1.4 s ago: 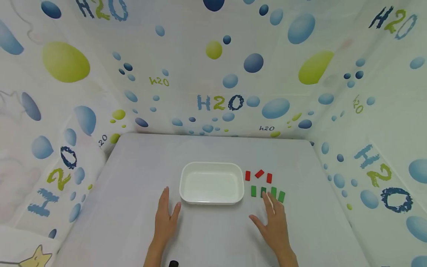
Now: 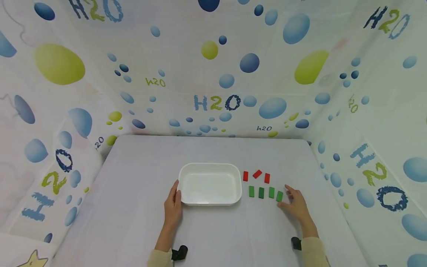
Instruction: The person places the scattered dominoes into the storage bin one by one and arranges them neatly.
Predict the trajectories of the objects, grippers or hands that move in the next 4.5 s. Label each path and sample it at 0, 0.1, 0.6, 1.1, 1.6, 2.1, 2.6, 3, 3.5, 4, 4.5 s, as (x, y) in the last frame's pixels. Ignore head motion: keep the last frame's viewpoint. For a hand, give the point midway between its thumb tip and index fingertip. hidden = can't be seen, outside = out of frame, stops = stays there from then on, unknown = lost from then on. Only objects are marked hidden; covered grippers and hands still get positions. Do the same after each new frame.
green domino: (280, 197) (280, 197) (280, 197) (280, 196) (280, 194) (280, 193) (269, 178) (248, 168) (220, 165) (201, 168) (192, 177)
right hand: (277, 195) (277, 195) (274, 196) (275, 197) (275, 196) (276, 194) (264, 179) (242, 169) (214, 166) (196, 168) (187, 177)

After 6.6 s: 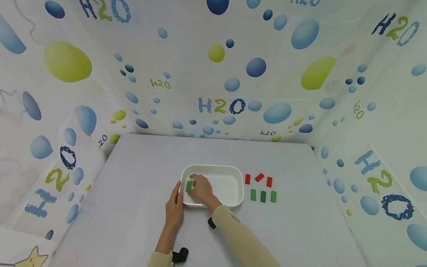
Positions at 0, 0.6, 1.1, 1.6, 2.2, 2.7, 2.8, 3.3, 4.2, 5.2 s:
right hand: (185, 184) (202, 175) (246, 169) (275, 175) (274, 192) (271, 196) (270, 196) (269, 197) (270, 197) (274, 193)

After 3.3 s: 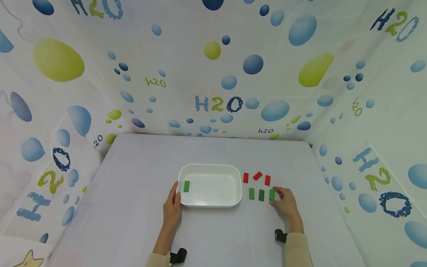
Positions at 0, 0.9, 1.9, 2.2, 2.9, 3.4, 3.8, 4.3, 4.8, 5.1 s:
green domino: (272, 194) (272, 194) (277, 191) (281, 187) (278, 174) (270, 170) (260, 167) (244, 164) (217, 167) (205, 173)
right hand: (267, 195) (268, 195) (273, 191) (277, 188) (274, 174) (265, 170) (255, 167) (238, 165) (212, 168) (199, 174)

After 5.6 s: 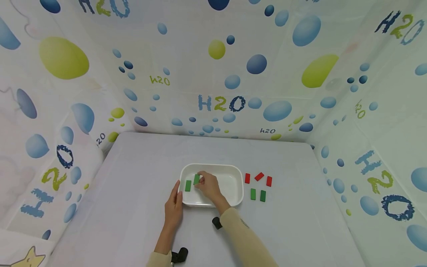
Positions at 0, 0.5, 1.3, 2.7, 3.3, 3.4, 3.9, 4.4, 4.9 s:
right hand: (191, 180) (189, 182) (188, 185) (188, 185) (196, 178) (201, 178) (232, 176) (263, 178) (265, 188)

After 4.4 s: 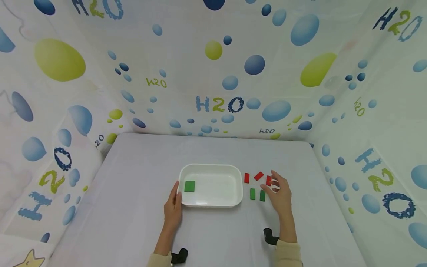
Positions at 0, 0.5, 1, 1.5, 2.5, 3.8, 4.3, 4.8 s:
dark green domino: (262, 196) (262, 196) (262, 196) (262, 196) (262, 196) (265, 194) (266, 193) (273, 185)
right hand: (261, 178) (264, 188) (262, 195) (259, 195) (258, 196) (260, 195) (262, 194) (269, 186)

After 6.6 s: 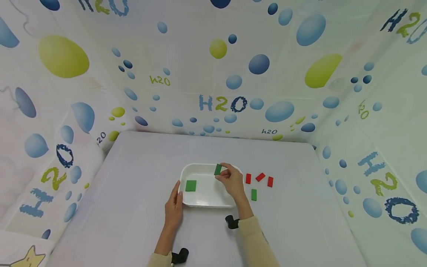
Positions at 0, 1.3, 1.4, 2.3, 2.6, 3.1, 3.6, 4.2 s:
dark green domino: (218, 170) (200, 180) (200, 180) (199, 184) stops
right hand: (213, 170) (194, 181) (194, 181) (194, 185) (194, 185) (194, 186) (194, 186) (198, 181)

